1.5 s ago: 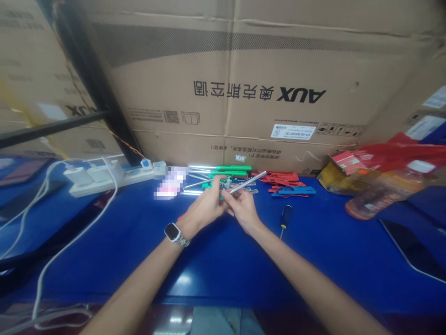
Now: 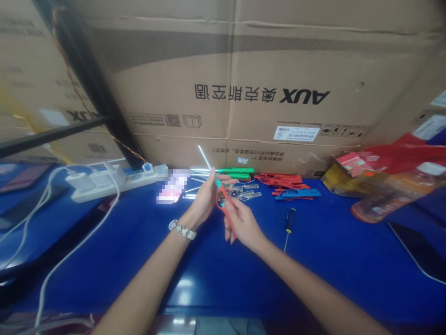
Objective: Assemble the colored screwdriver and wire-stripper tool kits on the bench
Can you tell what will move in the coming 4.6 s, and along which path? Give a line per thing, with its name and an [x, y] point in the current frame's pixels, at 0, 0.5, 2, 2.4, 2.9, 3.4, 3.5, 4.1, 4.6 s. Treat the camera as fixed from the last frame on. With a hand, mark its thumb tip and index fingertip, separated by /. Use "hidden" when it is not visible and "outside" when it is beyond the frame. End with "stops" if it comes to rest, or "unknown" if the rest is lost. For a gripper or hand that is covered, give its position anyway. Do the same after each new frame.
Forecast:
orange long-neck lighter: [220, 189] [222, 191] [230, 234] [213, 228] stops
black and yellow screwdriver: [289, 226] [289, 226] [293, 232] [287, 236] [262, 210] [242, 175] [241, 172] [253, 185] [262, 182]
left hand: [219, 167]/[228, 181] [219, 174]/[230, 188] [260, 203]/[255, 210] [248, 207]/[246, 211] [248, 197]/[243, 208] [237, 193]/[234, 203] [237, 192]/[233, 202] [224, 196]/[227, 198] [233, 201]/[231, 198]
right hand: [224, 201]/[222, 209] [231, 195]/[227, 213] [280, 220]/[285, 216] [278, 214]/[285, 210] [256, 200]/[260, 201] [235, 175]/[242, 178] [231, 175]/[238, 177] [242, 183]/[244, 184] [249, 178]/[250, 181]

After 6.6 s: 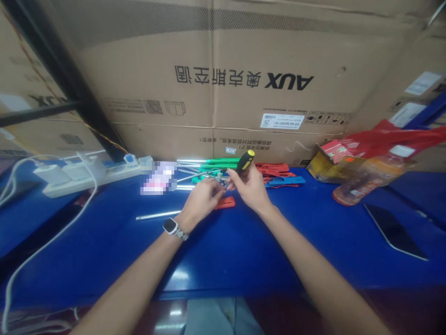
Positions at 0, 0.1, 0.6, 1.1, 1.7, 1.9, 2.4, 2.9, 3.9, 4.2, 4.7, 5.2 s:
black and yellow screwdriver: [243, 165] [245, 164] [241, 166] [235, 168] [229, 167] [235, 169] [233, 169] [239, 169] [232, 169] [235, 170] [233, 166] [236, 168]
left hand: [225, 191]/[224, 194] [232, 197]/[228, 193] [232, 202]/[229, 199] [232, 202]/[228, 199] [233, 188]/[232, 192] [232, 190]/[234, 192] [239, 188]/[236, 192] [238, 186]/[233, 187] [234, 187]/[238, 193] [231, 199]/[230, 190] [229, 204]/[225, 199] [229, 204]/[224, 200]
right hand: [229, 170]/[234, 170] [232, 170]/[237, 168] [229, 174]/[234, 171] [225, 177]/[230, 175] [225, 179]/[228, 175] [230, 178]/[226, 174] [225, 178]/[230, 175] [225, 173]/[233, 177] [226, 179]/[225, 174] [223, 178]/[230, 179] [226, 176]/[224, 177] [225, 177]/[229, 176]

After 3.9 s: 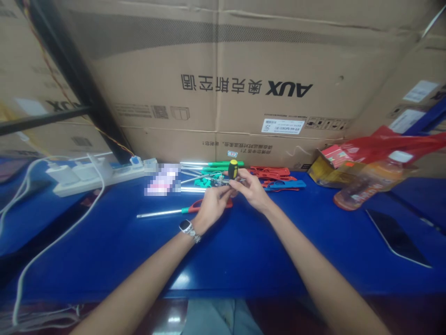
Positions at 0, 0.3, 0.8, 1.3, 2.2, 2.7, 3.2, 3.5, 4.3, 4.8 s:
orange long-neck lighter: [191, 208] [187, 210] [186, 211] [186, 212] [210, 206] [217, 188] [216, 158] [214, 161] stops
black and yellow screwdriver: [233, 172] [236, 173] [233, 169] [237, 171] [253, 199] [255, 206] stops
left hand: [235, 189]/[239, 196] [232, 202]/[231, 193] [230, 206]/[226, 202] [230, 206]/[225, 203] [219, 214]/[219, 199] [217, 191]/[224, 184] [206, 159]/[211, 156] [203, 161]/[210, 162] [224, 189]/[228, 188] [260, 179]/[261, 169]
right hand: [228, 182]/[227, 177] [225, 181]/[231, 182] [228, 178]/[226, 179] [227, 179]/[231, 179] [248, 198]/[256, 208] [231, 196]/[225, 186] [245, 159]/[235, 156] [241, 163]/[233, 157] [248, 190]/[238, 181] [279, 187]/[275, 180]

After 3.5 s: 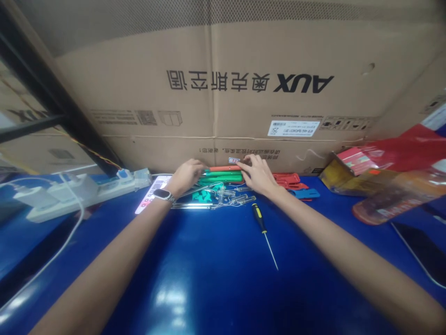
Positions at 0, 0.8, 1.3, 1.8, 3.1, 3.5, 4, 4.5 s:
red plastic handle shell: hidden hidden hidden [264, 186] [222, 231] [216, 232] stops
left hand: [201, 170]/[210, 170] [227, 206]/[231, 205] [267, 189]/[268, 177] [259, 192]/[261, 182] [215, 239]/[219, 228] [199, 205]/[203, 200] [195, 188]/[198, 187] [199, 180]/[199, 178]
right hand: [244, 171]/[235, 164] [255, 205]/[242, 195] [290, 199]/[284, 190] [288, 186]/[283, 176] [227, 187]/[224, 182] [233, 190]/[231, 187] [219, 193]/[225, 197] [231, 191]/[233, 192]

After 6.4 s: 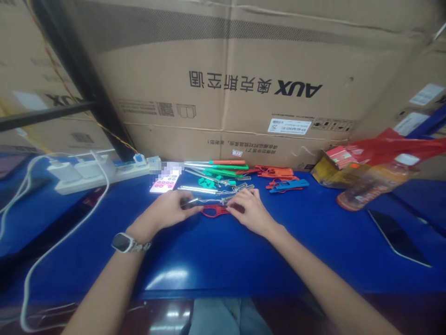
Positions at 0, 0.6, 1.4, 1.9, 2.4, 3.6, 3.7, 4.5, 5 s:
silver metal tube with wire: [191, 201] [166, 212] [169, 209] [170, 208] [171, 207] [178, 205] stops
left hand: [202, 208]/[192, 210] [214, 212]/[215, 211] [216, 211]/[216, 214] [215, 209]/[217, 213] [219, 213]/[220, 213] [223, 218]/[224, 217] [223, 218]/[224, 217] [223, 219]/[222, 218] [223, 218]/[224, 212]
right hand: [227, 208]/[228, 209] [225, 212]/[223, 213] [231, 214]/[223, 210] [231, 215]/[222, 215] [231, 222]/[223, 219] [234, 210]/[232, 209] [234, 210]/[230, 210] [232, 210]/[226, 208] [238, 217]/[225, 209]

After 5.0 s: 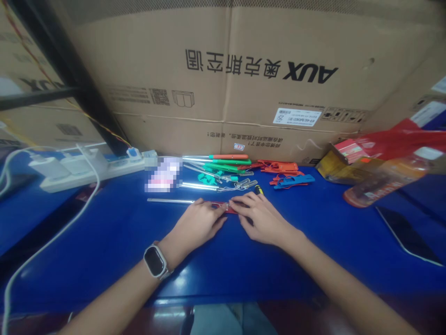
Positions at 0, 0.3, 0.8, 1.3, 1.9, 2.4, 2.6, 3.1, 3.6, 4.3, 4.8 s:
red plastic handle shell: [227, 208] [228, 208] [227, 206] [217, 206] stops
silver metal tube with wire: [175, 201] [174, 200] [162, 200] [189, 199] [193, 199] [195, 198] [196, 197] [196, 200] stops
left hand: [224, 217]/[225, 209] [225, 216]/[227, 204] [212, 197]/[213, 194] [194, 200]/[200, 198] [201, 199]/[206, 198] [205, 199]/[208, 196] [206, 199]/[208, 197] [204, 202]/[209, 201] [205, 204]/[208, 203] [203, 202]/[206, 207] [202, 201]/[207, 199]
right hand: [241, 215]/[227, 206] [236, 212]/[226, 203] [242, 204]/[232, 196] [213, 205]/[210, 200] [211, 203]/[205, 201] [209, 198]/[209, 200] [208, 199]/[210, 201] [208, 203]/[209, 206] [209, 206]/[209, 205] [214, 205]/[209, 201] [214, 207]/[205, 205]

